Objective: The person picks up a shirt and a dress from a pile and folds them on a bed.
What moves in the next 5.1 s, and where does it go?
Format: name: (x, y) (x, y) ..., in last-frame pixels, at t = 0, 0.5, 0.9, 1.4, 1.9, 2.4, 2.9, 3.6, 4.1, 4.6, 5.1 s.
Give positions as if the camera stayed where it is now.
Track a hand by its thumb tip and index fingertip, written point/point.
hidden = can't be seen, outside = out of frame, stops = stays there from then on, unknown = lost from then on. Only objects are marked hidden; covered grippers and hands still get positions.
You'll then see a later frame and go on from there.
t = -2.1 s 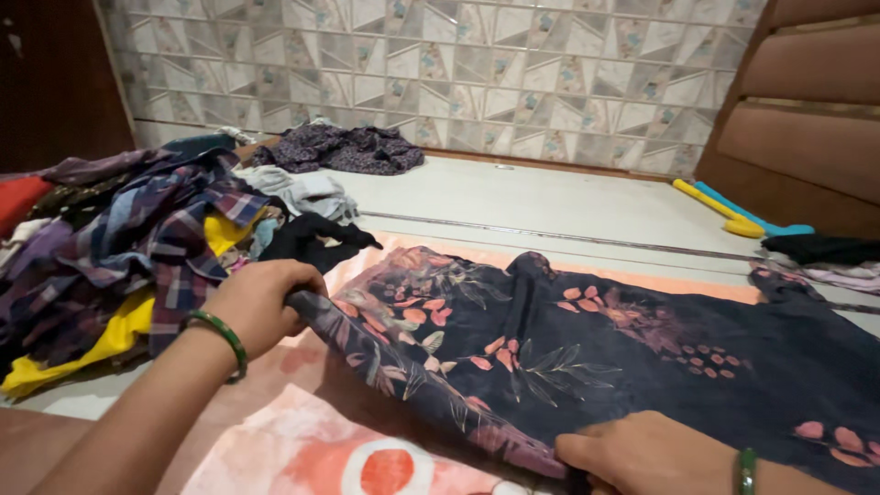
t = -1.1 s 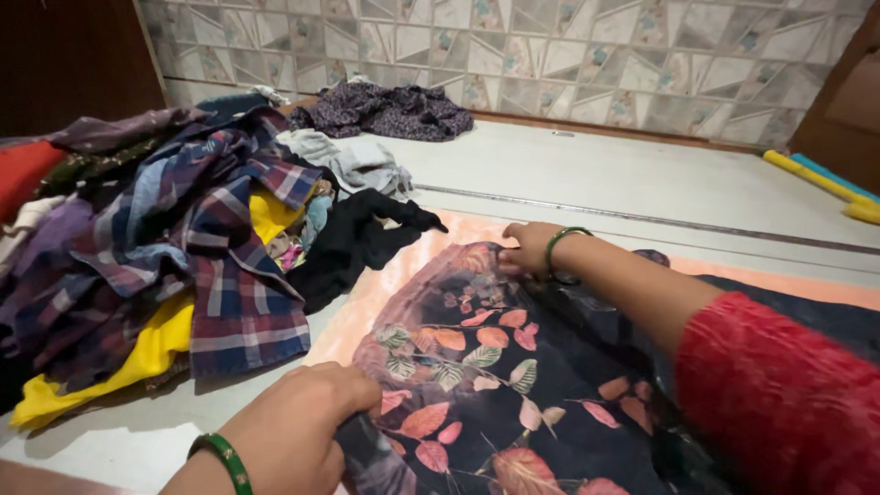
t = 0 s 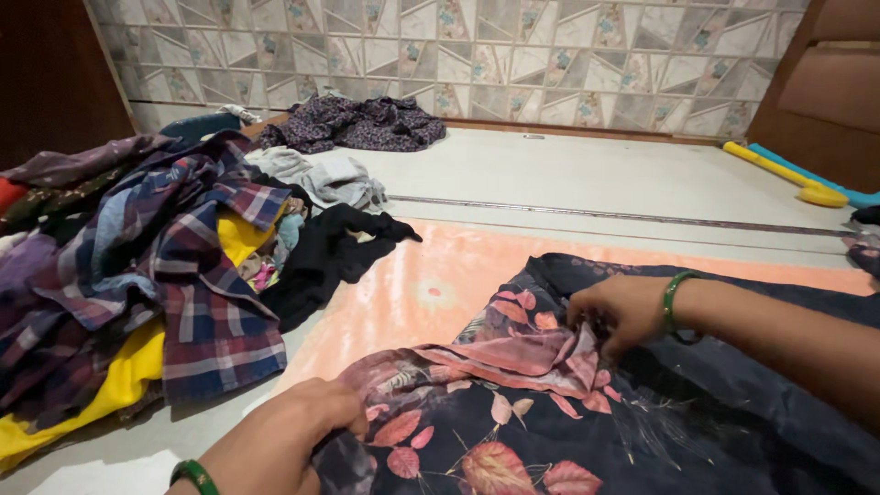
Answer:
navy floral dress: (660, 406) (630, 374) (514, 357) (553, 383) (641, 379) (651, 388) (767, 392) (791, 354) (826, 347) (778, 348) (676, 357)
left hand: (308, 461)/(354, 433) (287, 438)/(323, 411) (223, 428)/(243, 408) (189, 450)/(198, 434) (241, 422)/(243, 404) (408, 320)/(399, 296) (727, 360)/(719, 321) outside outside outside outside
right hand: (608, 351)/(578, 328) (523, 209)/(523, 204) (407, 203)/(403, 204) (402, 283)/(399, 244) outside/(715, 480) outside outside outside outside outside outside

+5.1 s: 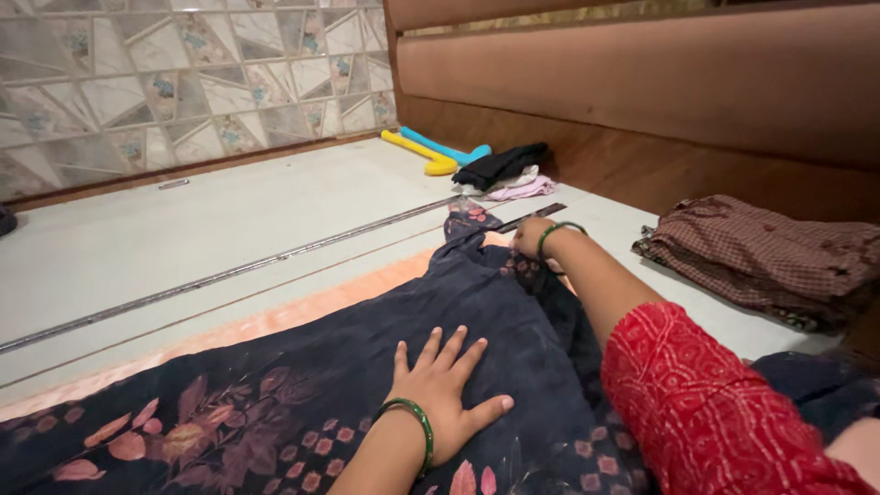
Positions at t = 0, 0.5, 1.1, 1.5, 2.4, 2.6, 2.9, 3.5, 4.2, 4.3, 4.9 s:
navy floral dress: (316, 433) (318, 431) (310, 444) (303, 446) outside stops
left hand: (509, 404)/(478, 340) (512, 408)/(481, 343) (510, 408)/(479, 342) (508, 409)/(479, 343) (509, 413)/(471, 350) (511, 413)/(471, 348) (512, 413)/(479, 340) (509, 412)/(478, 339) (476, 379)/(438, 321) (434, 378)/(399, 323) (81, 442)/(44, 402)
right hand: (514, 248)/(521, 251) (546, 265)/(554, 264) (415, 281)/(409, 279) (423, 286)/(410, 258) (409, 338)/(393, 311) (461, 340)/(446, 313) (540, 290)/(539, 263) (518, 311)/(523, 271) stops

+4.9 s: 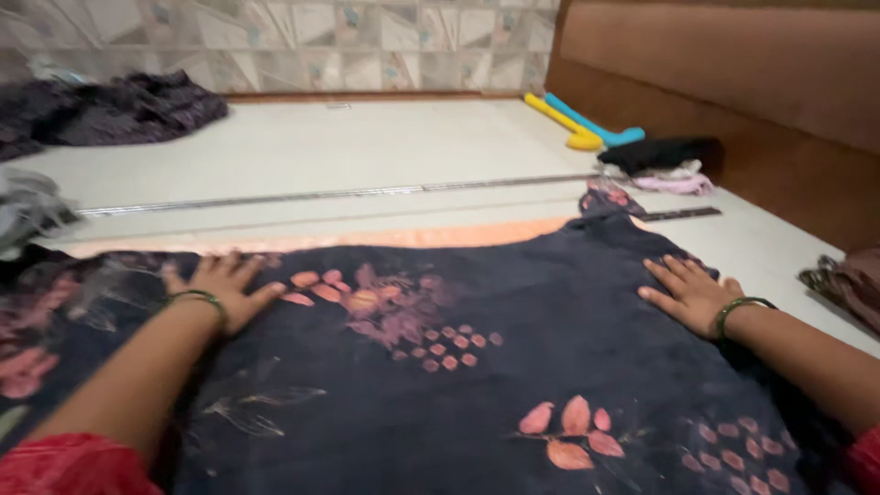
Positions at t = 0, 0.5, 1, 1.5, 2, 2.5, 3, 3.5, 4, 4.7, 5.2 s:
navy floral dress: (413, 385) (413, 385) (413, 385) (413, 385) (413, 385) (413, 385) (413, 385) (413, 385) (391, 400) (376, 361) (383, 339)
left hand: (283, 289)/(261, 254) (372, 347)/(369, 290) (28, 328)/(48, 283) (95, 288)/(103, 272) (59, 343)/(40, 290) (75, 337)/(104, 293) outside/(338, 441) outside/(335, 457) outside (7, 408)/(20, 380) (82, 380)/(88, 359)
right hand: (641, 299)/(648, 264) (538, 282)/(544, 248) (562, 287)/(567, 255) (548, 290)/(554, 255) (544, 288)/(550, 254) (517, 289)/(521, 256) (632, 468)/(601, 395) (730, 468)/(705, 404) (782, 489)/(744, 470) (673, 298)/(669, 283) (610, 295)/(606, 284)

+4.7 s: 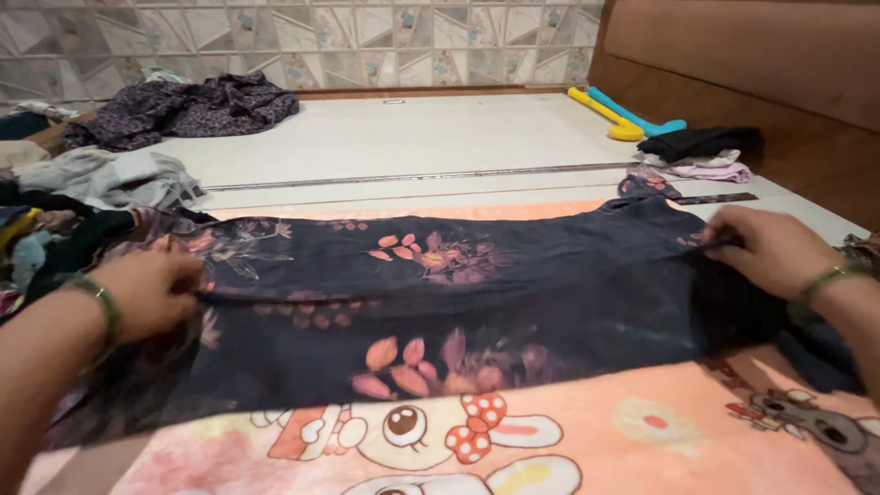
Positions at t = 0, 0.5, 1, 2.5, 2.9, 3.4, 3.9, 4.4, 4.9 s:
left hand: (189, 308)/(192, 291) (229, 297)/(228, 284) (220, 284)/(218, 279) (114, 328)/(81, 282) (199, 309)/(158, 305) (116, 332)/(75, 295) (297, 290)/(288, 254) (359, 370)/(366, 305) (102, 378)/(113, 317)
right hand: (717, 255)/(714, 242) (657, 254)/(654, 245) (668, 256)/(669, 244) (520, 326)/(503, 284) stops

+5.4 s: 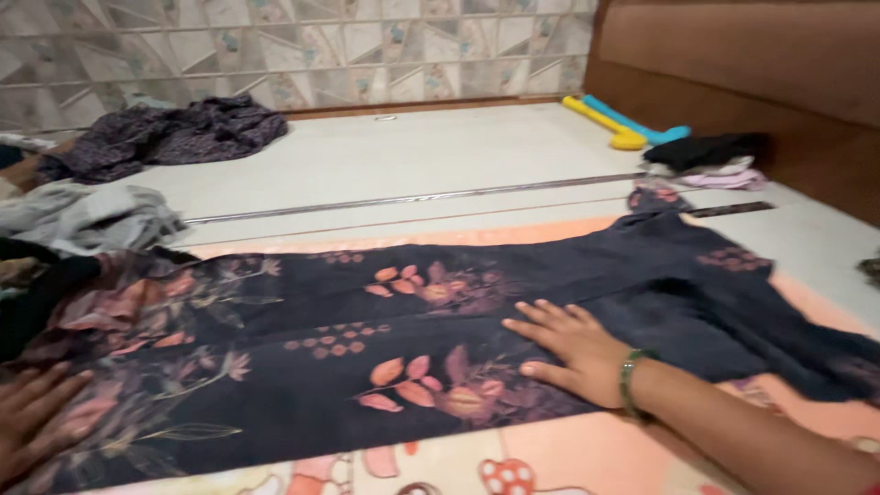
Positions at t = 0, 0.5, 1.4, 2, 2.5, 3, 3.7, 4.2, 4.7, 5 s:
left hand: (110, 427)/(140, 384) (461, 358)/(458, 310) (605, 390)/(575, 326) (607, 390)/(575, 326) (605, 389)/(574, 325) (603, 392)/(571, 327) (604, 395)/(572, 329) (605, 392)/(572, 327) (600, 392)/(570, 330) (598, 394)/(569, 328)
right hand: (525, 372)/(508, 323) (523, 356)/(505, 316) (820, 357)/(841, 360) (726, 282)/(706, 230) (804, 302)/(824, 282) (807, 296)/(800, 288) (742, 342)/(727, 303) (745, 263)/(745, 253) (749, 222)/(755, 209) (775, 190)/(769, 164)

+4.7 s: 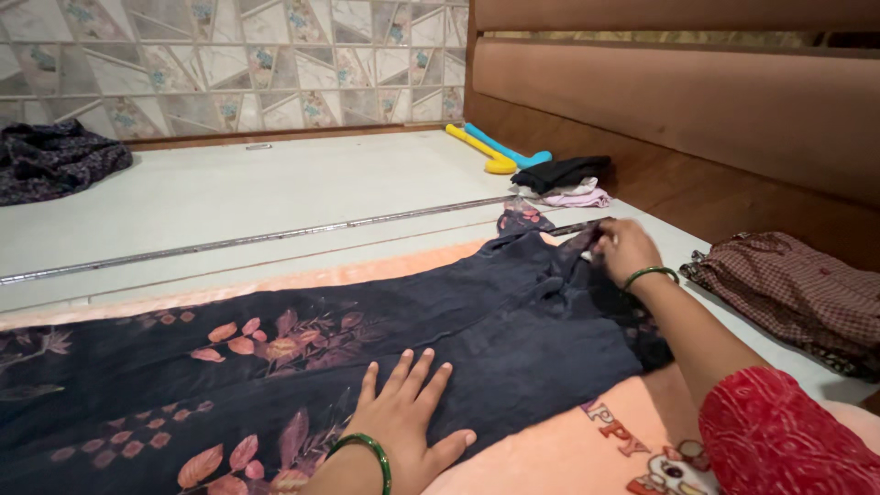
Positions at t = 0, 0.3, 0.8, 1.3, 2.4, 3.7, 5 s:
left hand: (467, 435)/(440, 367) (466, 436)/(440, 364) (471, 430)/(444, 361) (473, 383)/(458, 357) (422, 421)/(408, 402) (373, 394)/(389, 363) (429, 412)/(397, 348)
right hand: (600, 238)/(603, 226) (609, 211)/(602, 188) (508, 299)/(512, 279) (453, 338)/(445, 330) (602, 366)/(590, 355) (606, 368)/(594, 356) (438, 387)/(419, 337)

